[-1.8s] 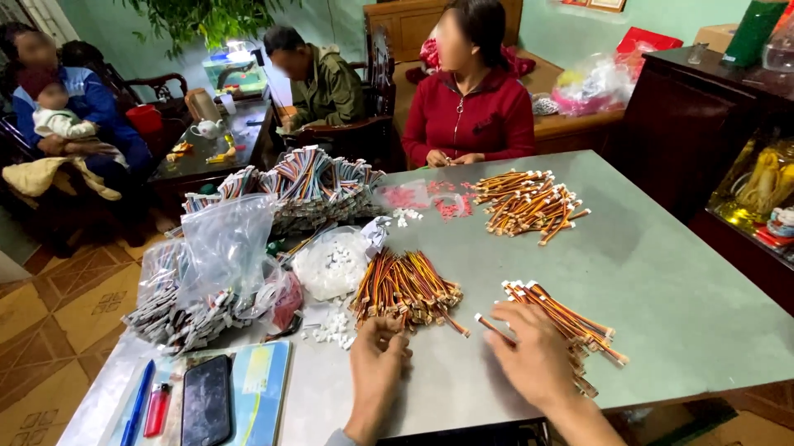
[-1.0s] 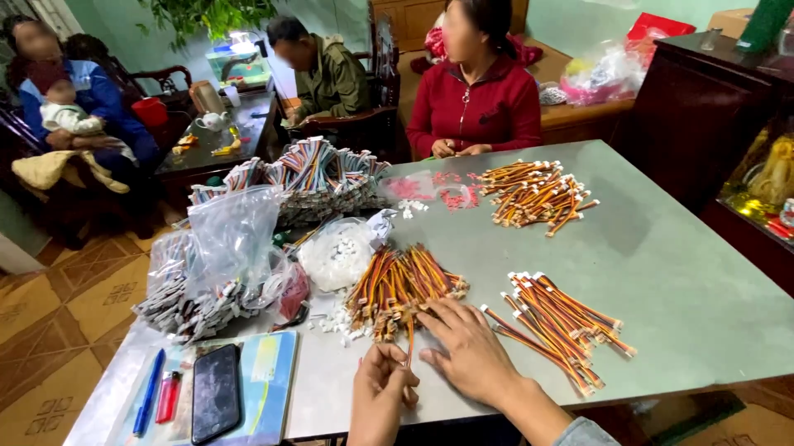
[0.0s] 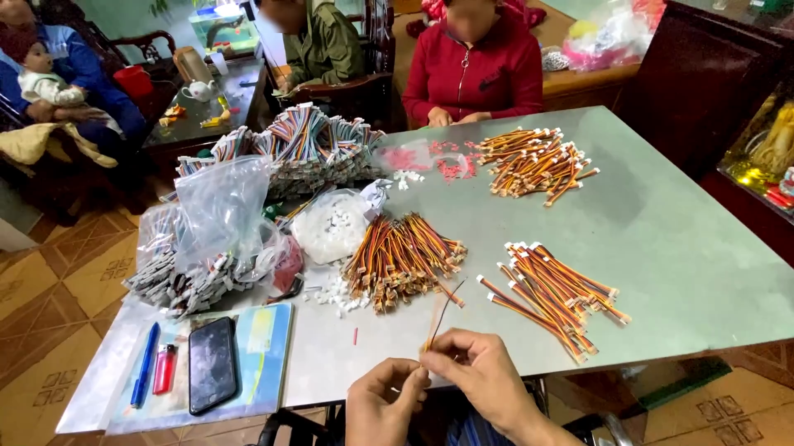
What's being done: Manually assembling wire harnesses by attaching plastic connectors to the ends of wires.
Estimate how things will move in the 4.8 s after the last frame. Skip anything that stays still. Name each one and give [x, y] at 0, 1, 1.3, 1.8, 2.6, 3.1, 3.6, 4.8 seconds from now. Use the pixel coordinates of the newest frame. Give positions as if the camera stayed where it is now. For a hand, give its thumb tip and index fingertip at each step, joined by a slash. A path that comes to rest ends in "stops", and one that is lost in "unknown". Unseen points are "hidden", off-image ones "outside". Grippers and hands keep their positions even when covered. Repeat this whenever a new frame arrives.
orange, red and black wire harness: [433, 337] [447, 384] [436, 417] [455, 406] [473, 385] [473, 387] [473, 390] [482, 408]
right hand: [422, 356]/[423, 361] [436, 348]/[446, 358] [420, 388]/[441, 397] [421, 368]/[424, 375] [426, 355]/[432, 363] [430, 352]/[429, 361] [428, 362]/[428, 369] [436, 372]/[437, 383]

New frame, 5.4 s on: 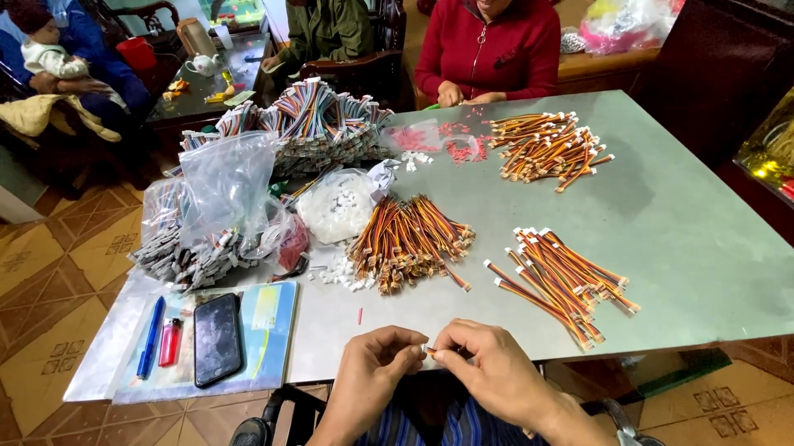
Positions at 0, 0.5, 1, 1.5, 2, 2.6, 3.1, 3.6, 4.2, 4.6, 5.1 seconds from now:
orange, red and black wire harness: [484, 389] [484, 378] [477, 386] [479, 380] [478, 383] [538, 301] stops
orange, red and black wire harness: hidden hidden hidden hidden hidden hidden hidden [407, 261] [434, 299] [442, 313] [441, 319]
small white plastic connector: [424, 348] [427, 347] [427, 346] [422, 343] [429, 341] [491, 264] stops
left hand: [422, 347]/[430, 344] [423, 344]/[429, 343] [424, 338]/[428, 352] [417, 334]/[422, 356] [421, 332]/[425, 349] [411, 276]/[404, 285] [405, 252]/[406, 262] [408, 288]/[397, 280] [429, 342]/[415, 334] [430, 350]/[431, 356] [435, 360]/[432, 373]
right hand: [438, 353]/[440, 366] [434, 348]/[436, 360] [429, 348]/[433, 362] [432, 343]/[433, 358] [429, 347]/[433, 357] [495, 287]/[500, 299] [523, 282]/[528, 273] [499, 284]/[500, 284] [434, 306]/[435, 320] [429, 324]/[433, 329] [429, 335]/[440, 345]

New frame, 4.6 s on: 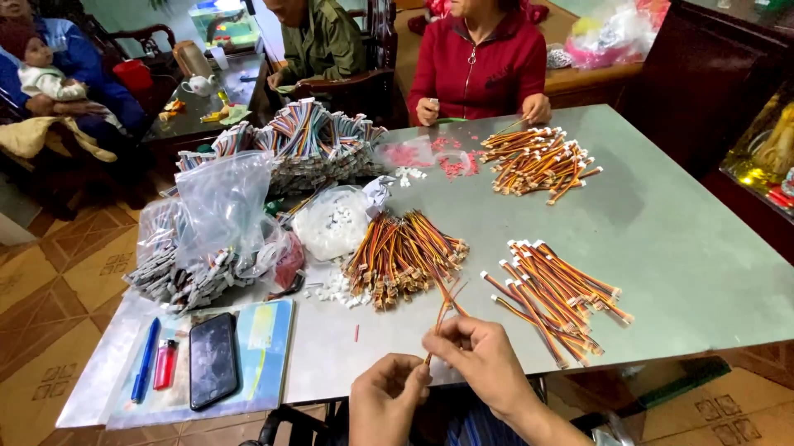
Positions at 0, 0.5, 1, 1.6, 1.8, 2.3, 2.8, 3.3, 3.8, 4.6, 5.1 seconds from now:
orange, red and black wire harness: [437, 328] [437, 334] [446, 385] [453, 408] [459, 394] [473, 380] [476, 381] [471, 392] stops
left hand: [426, 366]/[427, 372] [431, 376]/[429, 389] [434, 416]/[430, 416] [412, 358]/[411, 372] [417, 356]/[414, 361] [353, 305]/[351, 304] [391, 347]/[401, 338] [410, 352]/[423, 349] [417, 356]/[428, 358] stops
right hand: [424, 339]/[428, 344] [424, 351]/[435, 361] [437, 348]/[446, 357] [420, 373]/[426, 383] [424, 365]/[430, 372] [437, 350]/[443, 362] [435, 351]/[442, 363] [430, 365]/[432, 371] [435, 367]/[440, 379] [429, 368]/[433, 380] [429, 362]/[432, 377]

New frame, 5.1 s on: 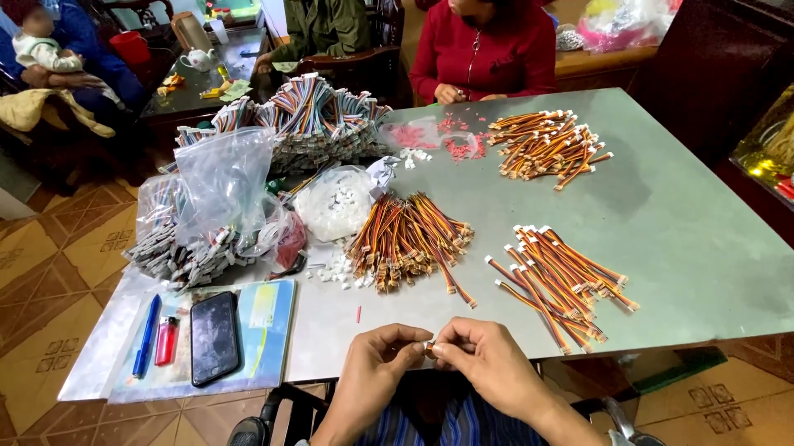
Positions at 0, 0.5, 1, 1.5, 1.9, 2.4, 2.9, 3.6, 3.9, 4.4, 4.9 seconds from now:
orange, red and black wire harness: [479, 380] [476, 380] [478, 378] [535, 292] stops
orange, red and black wire harness: hidden hidden hidden hidden hidden [415, 293] [439, 306] [442, 311] [451, 338] [439, 385] [449, 397]
small white plastic connector: [428, 347] [430, 339] [430, 337] [490, 259] stops
left hand: [424, 344]/[433, 339] [424, 333]/[431, 343] [423, 328]/[429, 342] [454, 307]/[440, 307] [446, 293]/[439, 290] [423, 311]/[421, 327] [434, 350]/[430, 360] [435, 355]/[434, 367] [443, 386]/[441, 396] [425, 340]/[425, 341] [427, 349]/[426, 354]
right hand: [433, 345]/[435, 360] [430, 343]/[432, 354] [432, 342]/[437, 355] [503, 268]/[511, 281] [501, 289]/[503, 282] [460, 296]/[458, 302] [428, 321]/[445, 336] [430, 333]/[438, 341] [446, 317]/[453, 322] [420, 351]/[436, 363] [432, 361]/[446, 371]

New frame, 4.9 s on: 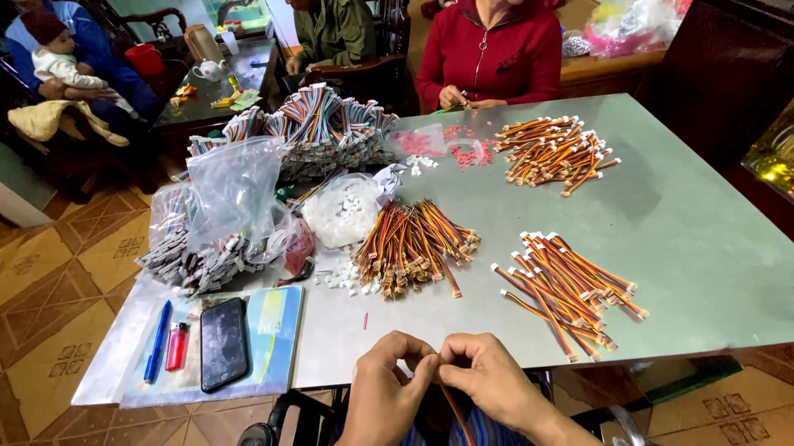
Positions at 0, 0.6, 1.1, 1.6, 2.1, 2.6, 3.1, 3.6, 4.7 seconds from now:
orange, red and black wire harness: [454, 406] [456, 385] [483, 368] [486, 369] [482, 377] [483, 380] stops
left hand: [433, 358]/[431, 362] [421, 337]/[417, 355] [359, 296]/[347, 295] [386, 321]/[386, 320] [421, 337]/[423, 337] [423, 338]/[433, 340] [427, 350]/[435, 345] [432, 352]/[436, 347] [427, 345]/[434, 345]
right hand: [437, 369]/[452, 380] [426, 354]/[430, 364] [446, 336]/[457, 349] [444, 339]/[452, 350] [440, 351]/[442, 361] [440, 355]/[443, 363] [442, 355]/[450, 367] [448, 357]/[449, 367] [438, 348]/[441, 360]

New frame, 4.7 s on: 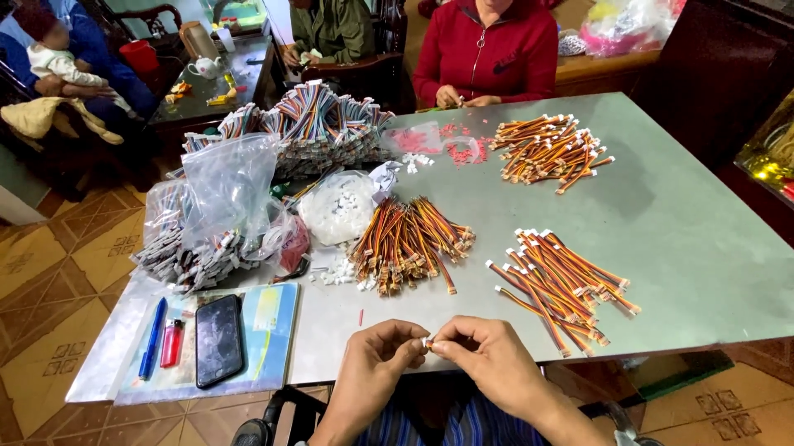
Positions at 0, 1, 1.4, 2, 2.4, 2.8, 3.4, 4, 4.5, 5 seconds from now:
orange, red and black wire harness: [480, 374] [477, 378] [476, 376] [486, 368] [538, 298] [542, 293] stops
orange, red and black wire harness: hidden hidden hidden hidden hidden [382, 238] [443, 300] [451, 341] [440, 391] [454, 402]
small white plastic connector: [426, 342] [432, 338] [427, 339] [440, 334] [492, 262] [498, 260] [502, 255] stops
left hand: [422, 340]/[430, 339] [428, 333]/[433, 347] [422, 331]/[424, 351] [436, 326]/[436, 340] [446, 285]/[430, 271] [385, 257]/[382, 256] [437, 338]/[418, 321] [453, 389]/[435, 365] [431, 346]/[428, 349] [433, 348]/[431, 353]
right hand: [434, 342]/[436, 354] [432, 340]/[433, 353] [431, 343]/[434, 352] [441, 333]/[446, 343] [503, 292]/[515, 253] [523, 284]/[520, 265] [431, 330]/[434, 335] [450, 316]/[450, 319] [422, 359]/[434, 371] [434, 364]/[449, 375]

